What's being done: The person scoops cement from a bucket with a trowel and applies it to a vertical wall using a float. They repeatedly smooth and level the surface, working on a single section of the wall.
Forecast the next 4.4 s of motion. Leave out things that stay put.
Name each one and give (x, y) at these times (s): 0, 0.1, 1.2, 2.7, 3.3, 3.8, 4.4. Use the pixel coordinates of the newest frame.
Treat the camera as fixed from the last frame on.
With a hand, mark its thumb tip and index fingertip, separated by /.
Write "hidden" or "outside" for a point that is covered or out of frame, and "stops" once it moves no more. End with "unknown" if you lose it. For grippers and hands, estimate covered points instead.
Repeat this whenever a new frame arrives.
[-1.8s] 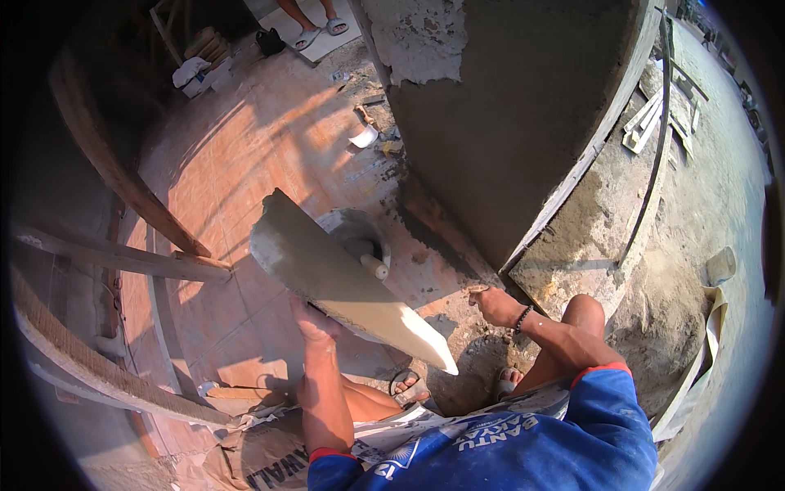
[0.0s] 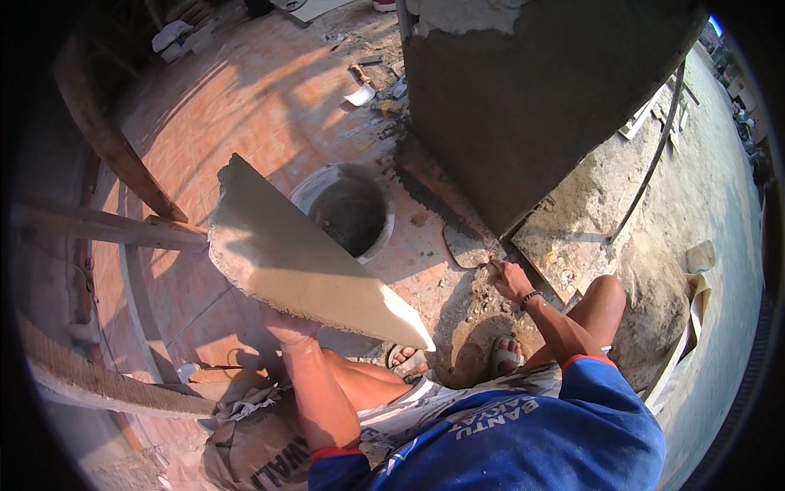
wooden-handled trowel: (486, 259) (485, 258) (457, 219) (430, 215) (443, 189) (359, 223) (409, 213)
left hand: (254, 301)/(269, 270) (254, 297)/(271, 266) (262, 286)/(278, 249) (263, 308)/(270, 266) (262, 297)/(274, 261) (260, 300)/(270, 264) (274, 296)/(282, 260)
right hand: (493, 280)/(492, 269) (490, 276)/(491, 266) (458, 231)/(463, 222) (431, 225)/(428, 216) (446, 204)/(448, 196) (380, 230)/(368, 223) (413, 220)/(411, 220)

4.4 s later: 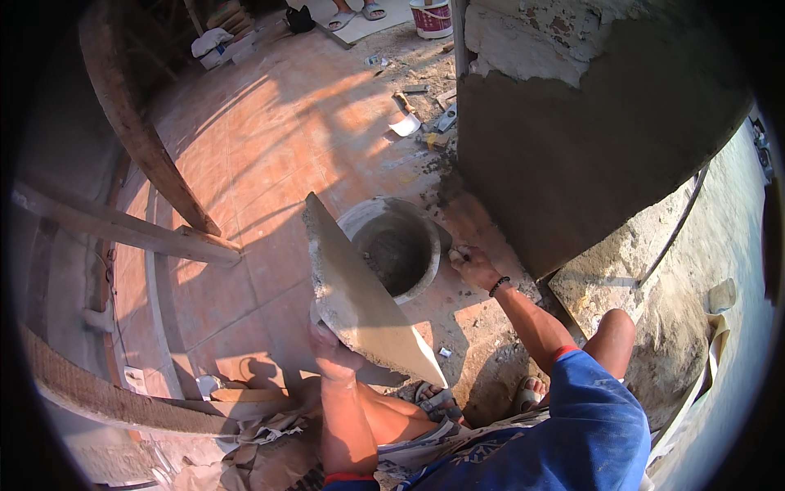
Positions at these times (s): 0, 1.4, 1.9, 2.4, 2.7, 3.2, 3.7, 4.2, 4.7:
long plastering float: (362, 298) (373, 294) (405, 288) (413, 285) (395, 285) (423, 295) (507, 253) (490, 229) (532, 271)
wooden-handled trowel: (451, 250) (402, 261) (483, 284) (475, 249) (419, 275) (403, 275) (389, 274) stops
left hand: (321, 331)/(329, 294) (317, 319)/(336, 282) (358, 310)/(374, 269) (358, 301)/(377, 260) (338, 305)/(360, 260) (357, 275)/(400, 263) (450, 200)/(472, 209) (445, 182)/(460, 190) (497, 230)/(508, 244)
right hand: (455, 258)/(453, 257) (431, 280)/(415, 259) (493, 300)/(495, 295) (488, 278)/(485, 260) (426, 279)/(419, 285) (525, 271)/(520, 248) (651, 208)/(676, 175) (624, 232)/(626, 207) (650, 220)/(663, 194)

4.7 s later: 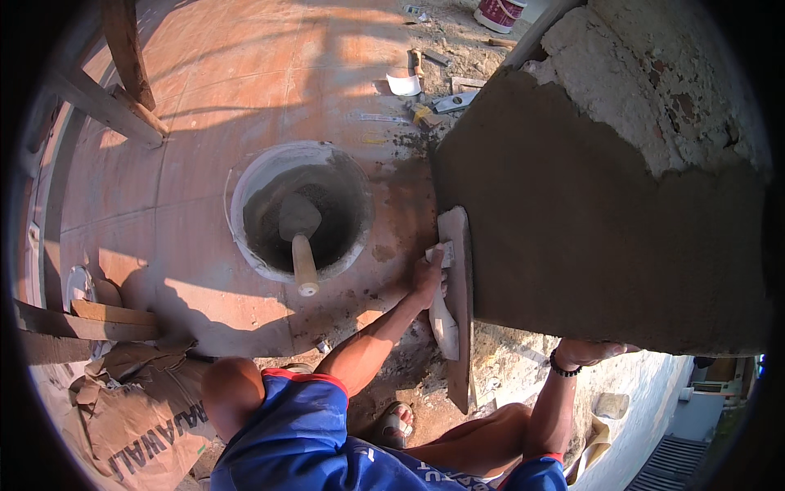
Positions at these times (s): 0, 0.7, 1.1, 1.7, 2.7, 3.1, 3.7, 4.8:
long plastering float: (455, 304) (476, 282) (464, 267) (480, 273) (478, 279) (473, 286) (479, 296) (465, 257)
left hand: (440, 244)/(443, 264) (462, 222)/(467, 237) (443, 203)/(449, 219) (462, 208)/(467, 220) (461, 218)/(467, 229) (459, 227)/(462, 233) (467, 231)/(472, 246) (452, 196)/(459, 206)
right hand: (614, 340)/(637, 319) (610, 306)/(637, 323) (639, 345)/(651, 318) (630, 324)/(652, 312) (630, 319)/(658, 322) (612, 307)/(653, 334) (649, 345)/(664, 320) (634, 348)/(663, 325)

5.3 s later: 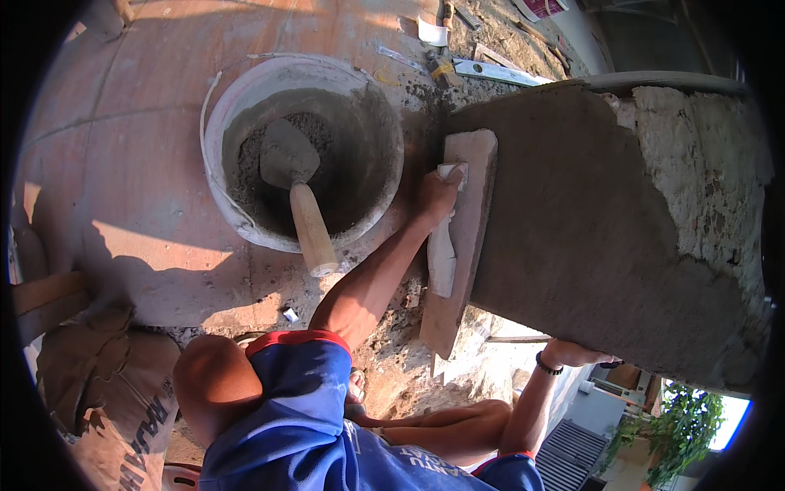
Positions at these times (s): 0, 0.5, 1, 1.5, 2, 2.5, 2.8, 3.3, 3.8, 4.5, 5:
long plastering float: (459, 242) (464, 247) (471, 270) (450, 246) (454, 306) (475, 315) (470, 269) (461, 342) (478, 318) (462, 250) (444, 287)
left hand: (460, 166)/(459, 182) (464, 179)/(463, 182) (471, 211)/(466, 214) (454, 188)/(452, 201) (454, 261)/(447, 258) (481, 284)/(468, 270) (471, 216)/(465, 218) (461, 307)/(452, 300) (480, 286)/(471, 274) (465, 187)/(460, 195) (444, 233)/(443, 236)
right hand: (608, 358)/(624, 344) (599, 349)/(617, 338) (583, 316)/(616, 347) (583, 316)/(614, 342) (590, 318)/(619, 346) (575, 310)/(618, 347) (596, 331)/(617, 339) (608, 344)/(617, 337) (594, 341)/(612, 342) (614, 362)/(619, 333) (603, 344)/(622, 339)

